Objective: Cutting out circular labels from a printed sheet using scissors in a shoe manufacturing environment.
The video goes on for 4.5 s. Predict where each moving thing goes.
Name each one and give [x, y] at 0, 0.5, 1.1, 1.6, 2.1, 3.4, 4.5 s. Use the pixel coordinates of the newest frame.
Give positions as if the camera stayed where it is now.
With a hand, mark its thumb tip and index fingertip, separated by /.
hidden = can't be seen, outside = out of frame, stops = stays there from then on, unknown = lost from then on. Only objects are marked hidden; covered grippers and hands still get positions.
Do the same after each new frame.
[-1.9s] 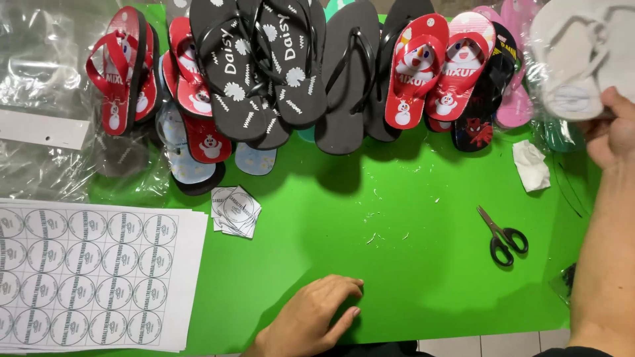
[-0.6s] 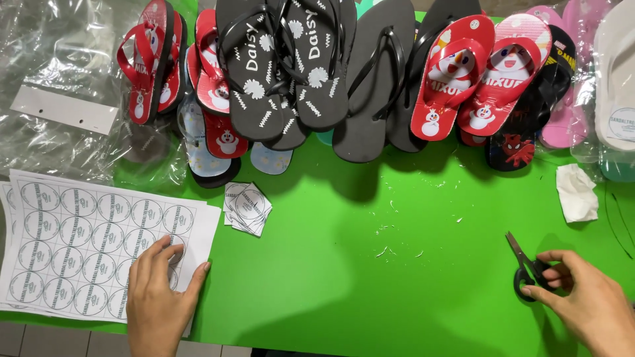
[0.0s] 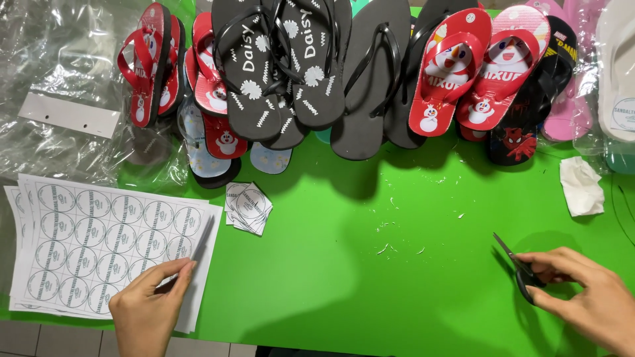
black-handled scissors: [520, 268] [525, 268] [507, 328] [502, 228] [516, 222] [517, 210] [488, 185]
printed sheet of circular labels: [114, 250] [96, 268] [321, 133] [414, 158] [406, 155] [371, 138] [369, 119]
left hand: [189, 269]/[188, 262] [60, 277]/[60, 294] [428, 126]/[461, 122] [552, 162]/[552, 110] [447, 304]/[437, 272] [428, 183]/[425, 179] [430, 186]/[431, 203]
right hand: [527, 293]/[517, 259] [526, 290]/[516, 251] [466, 286]/[472, 244] [455, 196]/[485, 200] [460, 197]/[473, 166] [454, 192]/[475, 175] [436, 201]/[449, 177]

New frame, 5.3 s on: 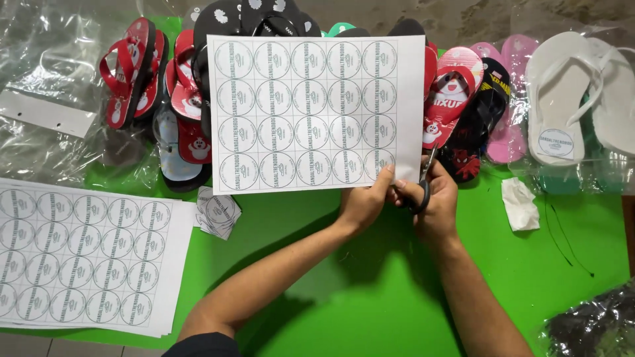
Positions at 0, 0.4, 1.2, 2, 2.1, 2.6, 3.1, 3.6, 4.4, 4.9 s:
black-handled scissors: [425, 184] [419, 198] [408, 217] stops
printed sheet of circular labels: [316, 114] [327, 122] [303, 128] [310, 132] stops
left hand: [391, 170]/[398, 194] [394, 184]/[393, 202] [389, 173]/[384, 198] [398, 178]/[394, 194] [406, 182]/[403, 202] [408, 186]/[404, 206] [407, 184]/[405, 205] [407, 184]/[405, 205] [410, 170]/[405, 186] [409, 171]/[405, 199]
right hand: [396, 180]/[408, 167] [392, 195]/[404, 182] [388, 234]/[393, 224] [388, 226]/[393, 219] [387, 222]/[391, 216] [387, 221]/[392, 216] [384, 221]/[390, 217] [384, 222]/[390, 216] [389, 218]/[397, 186] [389, 221]/[398, 182]

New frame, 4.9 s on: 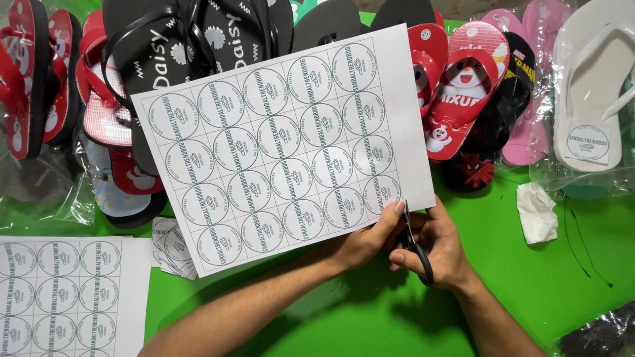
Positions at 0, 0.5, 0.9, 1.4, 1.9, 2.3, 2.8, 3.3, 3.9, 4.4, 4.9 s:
left hand: [417, 203]/[411, 236] [418, 211]/[414, 240] [417, 216]/[414, 246] [414, 215]/[413, 238] [413, 212]/[410, 242] [415, 211]/[413, 243] [416, 211]/[414, 243] [417, 203]/[415, 233] [412, 211]/[407, 234] [393, 198]/[391, 219] [388, 198]/[384, 228]

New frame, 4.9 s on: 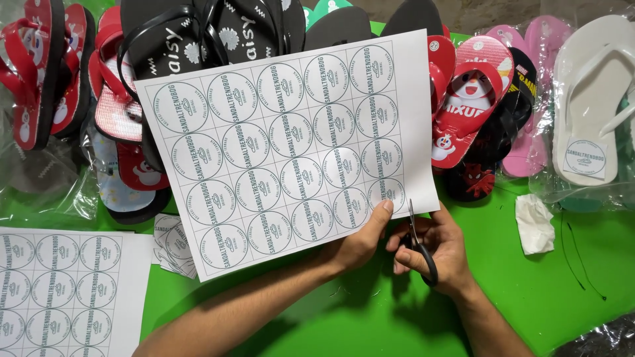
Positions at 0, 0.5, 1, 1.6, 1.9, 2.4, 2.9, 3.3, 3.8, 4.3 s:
left hand: [393, 203]/[387, 233] [389, 200]/[399, 212] [396, 204]/[386, 246] [389, 201]/[398, 195] [394, 204]/[385, 238] [392, 199]/[400, 194] [399, 205]/[386, 244] [398, 203]/[387, 243] [393, 202]/[401, 211] [402, 208]/[389, 246]

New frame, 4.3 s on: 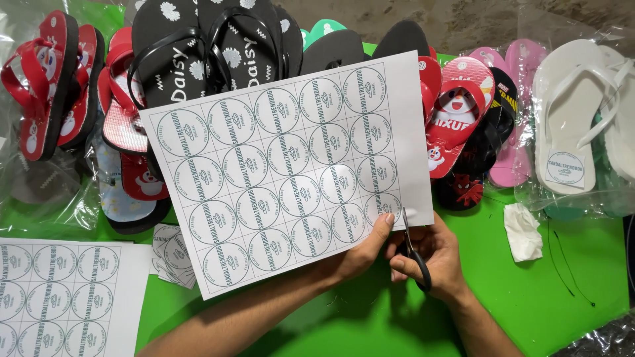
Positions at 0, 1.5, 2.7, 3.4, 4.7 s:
left hand: [396, 215]/[385, 252] [396, 217]/[398, 259] [392, 213]/[386, 243] [391, 216]/[399, 228] [396, 221]/[396, 249]

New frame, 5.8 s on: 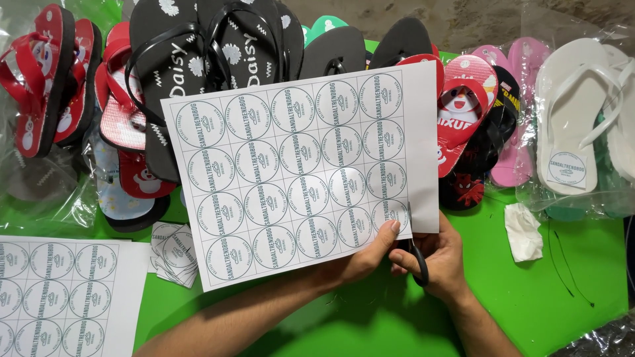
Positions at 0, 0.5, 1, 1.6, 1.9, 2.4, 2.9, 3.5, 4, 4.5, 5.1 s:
printed sheet of circular labels: [304, 176] [303, 176] [304, 175] [308, 177] [308, 176] [309, 175] [315, 168] [318, 174] stops
left hand: [401, 224]/[400, 250] [408, 223]/[408, 246] [404, 224]/[405, 244] [399, 227]/[404, 204] [400, 228]/[404, 209] [399, 222]/[404, 230] [390, 218]/[380, 242] [393, 222]/[400, 213] [397, 222]/[403, 243] [394, 222]/[401, 227] [395, 225]/[398, 199]

